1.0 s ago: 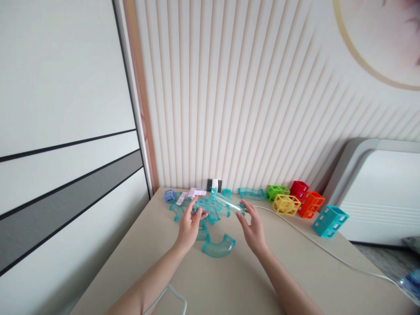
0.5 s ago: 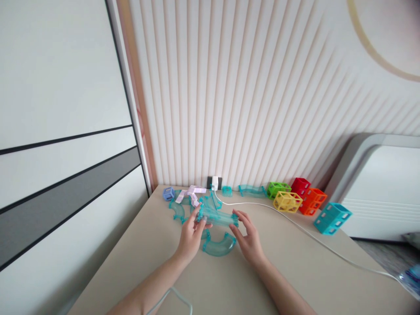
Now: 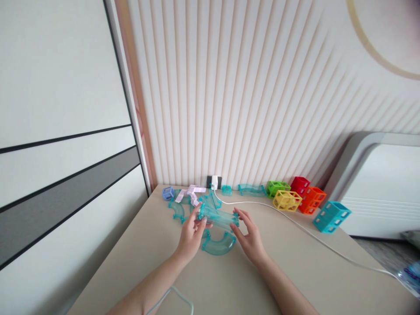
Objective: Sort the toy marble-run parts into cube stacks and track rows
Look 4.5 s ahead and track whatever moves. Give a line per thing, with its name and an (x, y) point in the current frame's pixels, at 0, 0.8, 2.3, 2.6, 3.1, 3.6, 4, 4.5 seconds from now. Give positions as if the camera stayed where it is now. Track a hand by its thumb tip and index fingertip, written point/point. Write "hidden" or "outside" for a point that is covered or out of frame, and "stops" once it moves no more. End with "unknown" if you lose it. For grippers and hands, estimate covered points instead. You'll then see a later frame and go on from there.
right hand: (233, 224)/(233, 209) (233, 223)/(234, 208) (243, 217)/(237, 205) (242, 219)/(236, 207) (243, 219)/(237, 207) stops

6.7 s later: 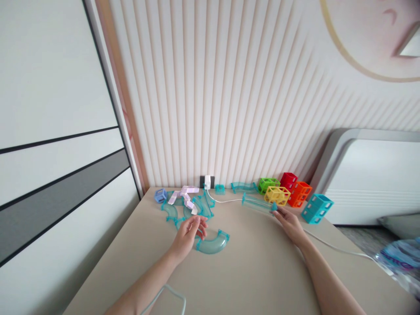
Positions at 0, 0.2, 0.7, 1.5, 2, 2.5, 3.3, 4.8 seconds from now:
straight translucent teal track tube: (259, 205) (257, 207) (255, 207) (255, 207) (255, 208) (255, 206) (251, 204) (249, 204)
left hand: (201, 217)/(207, 221) (201, 217)/(207, 221) (202, 217)/(207, 221) (205, 220)/(208, 221) (206, 222)/(208, 220) (207, 223)/(209, 221) (204, 228)/(210, 224) (200, 226)/(206, 220)
right hand: (273, 211)/(269, 206) (270, 212)/(267, 207) (268, 215)/(266, 210) (268, 215)/(266, 211) (269, 217)/(268, 215) (269, 213)/(268, 215) (266, 210)/(263, 210) (244, 201)/(240, 197)

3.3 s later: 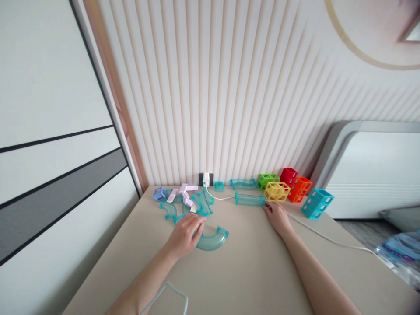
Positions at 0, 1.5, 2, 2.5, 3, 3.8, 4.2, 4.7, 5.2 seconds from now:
straight translucent teal track tube: (250, 200) (249, 200) (249, 200) (249, 200) (249, 198) (241, 200) (218, 219) stops
left hand: (202, 225)/(208, 221) (199, 223)/(205, 218) (200, 224)/(206, 219) (200, 224)/(206, 220) (200, 224)/(206, 219) (202, 225)/(206, 209) (207, 227)/(206, 209) (209, 228)/(208, 212) (210, 230)/(208, 213)
right hand: (265, 206)/(263, 205) (243, 198)/(239, 194) (253, 197)/(246, 191) (257, 201)/(250, 196) (245, 204)/(239, 192) (236, 205)/(232, 194) (215, 224)/(207, 210) (215, 228)/(209, 212) (215, 229)/(209, 214)

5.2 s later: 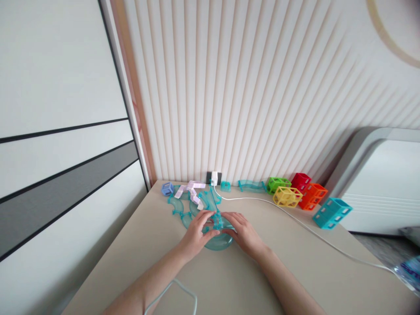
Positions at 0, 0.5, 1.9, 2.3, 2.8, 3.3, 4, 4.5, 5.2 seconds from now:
straight translucent teal track tube: (228, 222) (229, 223) (228, 220) (228, 221) (228, 221) (229, 218) (228, 212) stops
left hand: (219, 230)/(217, 213) (218, 230)/(216, 213) (216, 225)/(214, 212) (216, 225)/(213, 212) (217, 226)/(214, 212) (215, 225)/(213, 210) (211, 217)/(209, 207) stops
right hand: (223, 229)/(218, 214) (224, 229)/(219, 213) (240, 228)/(237, 211) (240, 229)/(237, 215) (240, 229)/(237, 215) (241, 225)/(239, 212) (249, 216)/(241, 207) stops

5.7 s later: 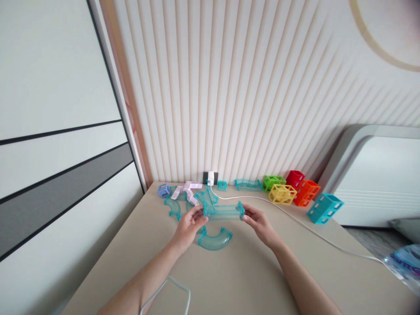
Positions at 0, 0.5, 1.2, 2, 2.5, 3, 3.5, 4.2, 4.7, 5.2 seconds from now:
straight translucent teal track tube: (223, 211) (223, 212) (224, 212) (224, 212) (224, 211) (225, 211) (225, 211) (231, 208) (254, 200) (257, 203)
left hand: (207, 217)/(205, 207) (208, 217)/(205, 207) (208, 218)/(206, 205) (208, 218)/(206, 207) (208, 218)/(206, 208) (208, 219)/(206, 208) (208, 219)/(207, 208) (208, 218)/(206, 204) (210, 222)/(210, 214) (211, 223)/(212, 219)
right hand: (243, 216)/(236, 205) (242, 217)/(236, 208) (243, 217)/(236, 207) (243, 219)/(236, 208) (243, 216)/(238, 205) (244, 217)/(237, 204) (244, 217)/(237, 207) (249, 212)/(242, 203) (268, 205)/(264, 201) (270, 207)/(267, 203)

